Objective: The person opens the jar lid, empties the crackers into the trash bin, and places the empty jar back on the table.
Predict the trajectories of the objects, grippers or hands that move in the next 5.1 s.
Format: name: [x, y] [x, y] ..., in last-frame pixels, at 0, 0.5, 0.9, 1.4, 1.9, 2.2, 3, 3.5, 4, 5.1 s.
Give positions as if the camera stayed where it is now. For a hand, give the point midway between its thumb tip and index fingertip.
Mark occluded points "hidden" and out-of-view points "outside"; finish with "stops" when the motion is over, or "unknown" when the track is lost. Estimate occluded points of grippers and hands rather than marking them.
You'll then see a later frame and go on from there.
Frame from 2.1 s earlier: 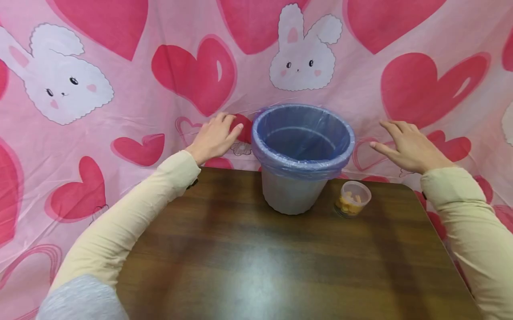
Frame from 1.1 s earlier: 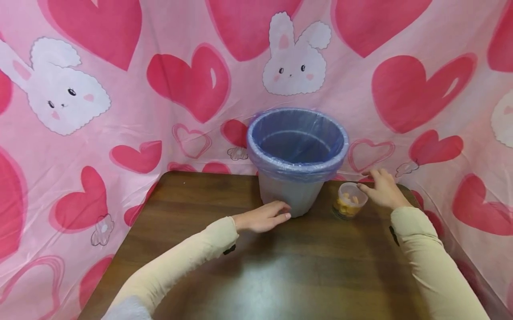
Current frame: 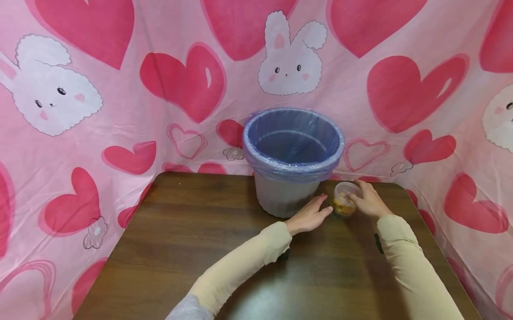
small clear lidded jar of crackers: [345, 199] [345, 200] [345, 199] [344, 203] [342, 208] [340, 213] [336, 217] [336, 218] [334, 220] [328, 224]
right hand: [354, 187] [350, 187] [350, 187] [349, 191] [345, 198] [344, 203] [341, 208] [343, 208] [343, 210] [334, 213]

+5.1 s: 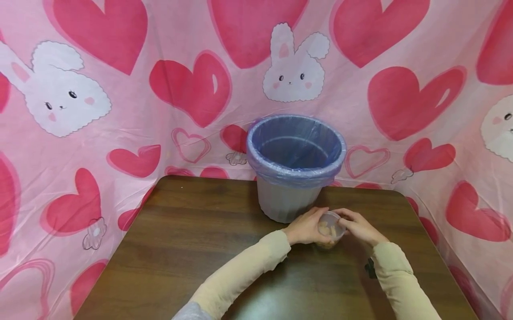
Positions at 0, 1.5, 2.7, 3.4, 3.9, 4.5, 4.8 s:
small clear lidded jar of crackers: [329, 229] [315, 235] [300, 236] [294, 237] stops
left hand: [333, 226] [318, 236] [302, 237] [296, 239] [294, 239] [292, 242] [291, 243]
right hand: [336, 218] [321, 225] [306, 234] [300, 235] [299, 236] [296, 239] [296, 240]

